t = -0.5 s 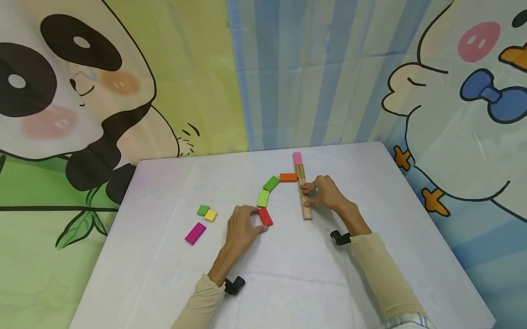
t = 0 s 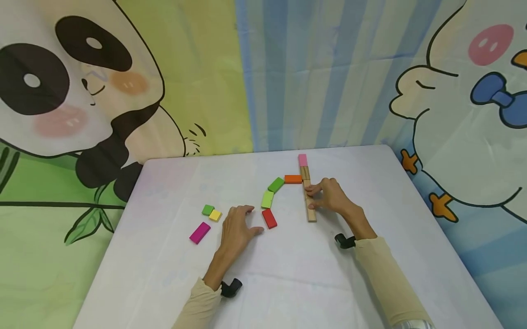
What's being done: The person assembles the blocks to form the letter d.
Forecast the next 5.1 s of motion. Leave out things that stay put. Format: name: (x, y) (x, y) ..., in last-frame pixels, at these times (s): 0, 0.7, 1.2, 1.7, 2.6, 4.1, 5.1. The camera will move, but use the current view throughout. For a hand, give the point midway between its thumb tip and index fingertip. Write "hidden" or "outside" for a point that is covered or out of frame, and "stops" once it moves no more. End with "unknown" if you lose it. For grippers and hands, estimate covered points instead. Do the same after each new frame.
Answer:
magenta rectangular block: (200, 233) (200, 233) (200, 232) (200, 237) (244, 249) (272, 250) (290, 239)
left hand: (255, 220) (198, 231) (196, 234) (195, 240) (237, 254) (269, 244) (283, 241)

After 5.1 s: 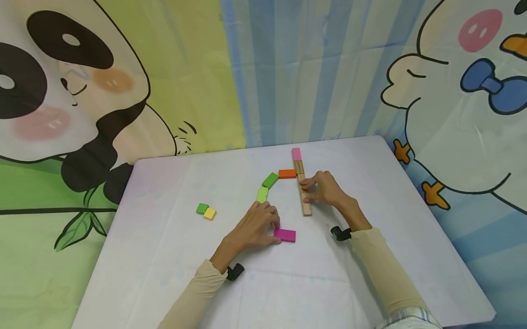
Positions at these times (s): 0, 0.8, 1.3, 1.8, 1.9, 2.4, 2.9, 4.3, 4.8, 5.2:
magenta rectangular block: (285, 235) (286, 225) (285, 223) stops
left hand: (278, 237) (278, 228) (277, 225) (276, 225) (276, 225) (275, 225) (275, 225) (199, 207) (197, 211) (196, 216)

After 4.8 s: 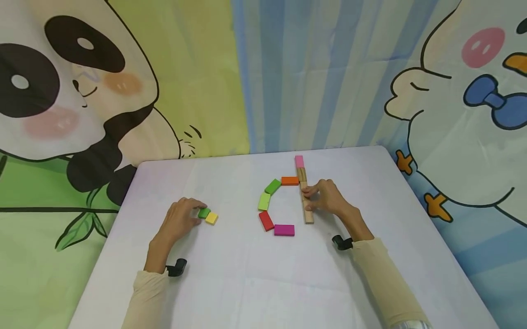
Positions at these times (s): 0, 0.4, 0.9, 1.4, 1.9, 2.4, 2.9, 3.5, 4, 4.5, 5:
small green square block: (204, 213) (202, 217) (201, 218) (202, 223) (208, 233) (250, 266) (295, 276) (304, 276) (311, 270) (315, 251) (312, 239)
left hand: (199, 215) (198, 220) (197, 221) (197, 226) (203, 240) (246, 271) (291, 282) (302, 281) (308, 272) (313, 254) (308, 241)

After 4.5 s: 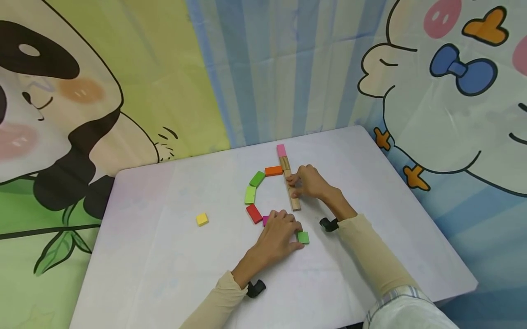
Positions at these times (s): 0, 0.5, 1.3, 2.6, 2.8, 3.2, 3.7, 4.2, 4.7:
small green square block: (303, 238) (299, 226) (292, 218) (288, 216) stops
left hand: (301, 241) (296, 228) (288, 219) (283, 218) stops

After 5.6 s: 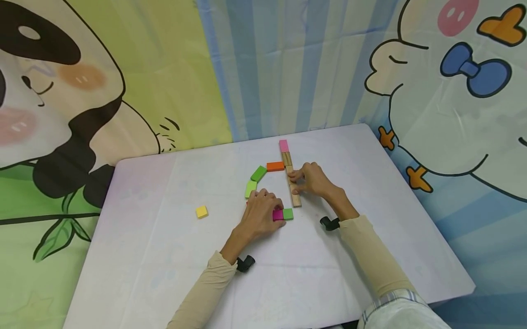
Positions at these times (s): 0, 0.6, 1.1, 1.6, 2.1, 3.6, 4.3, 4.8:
small yellow square block: (202, 212) (202, 212) (202, 212) (201, 212) (215, 223) (304, 237) (303, 224) (303, 222)
left hand: (282, 215) (222, 203) (193, 214) (195, 214) (210, 227) (302, 239) (301, 226) (302, 224)

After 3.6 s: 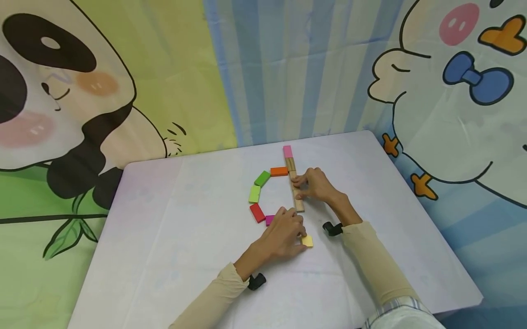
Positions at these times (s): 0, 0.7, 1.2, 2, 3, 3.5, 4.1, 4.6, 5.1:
small yellow square block: (307, 241) (306, 229) (306, 227) (303, 221) (301, 218) stops
left hand: (305, 243) (304, 230) (305, 228) (301, 223) (299, 220) (298, 220) (296, 220) stops

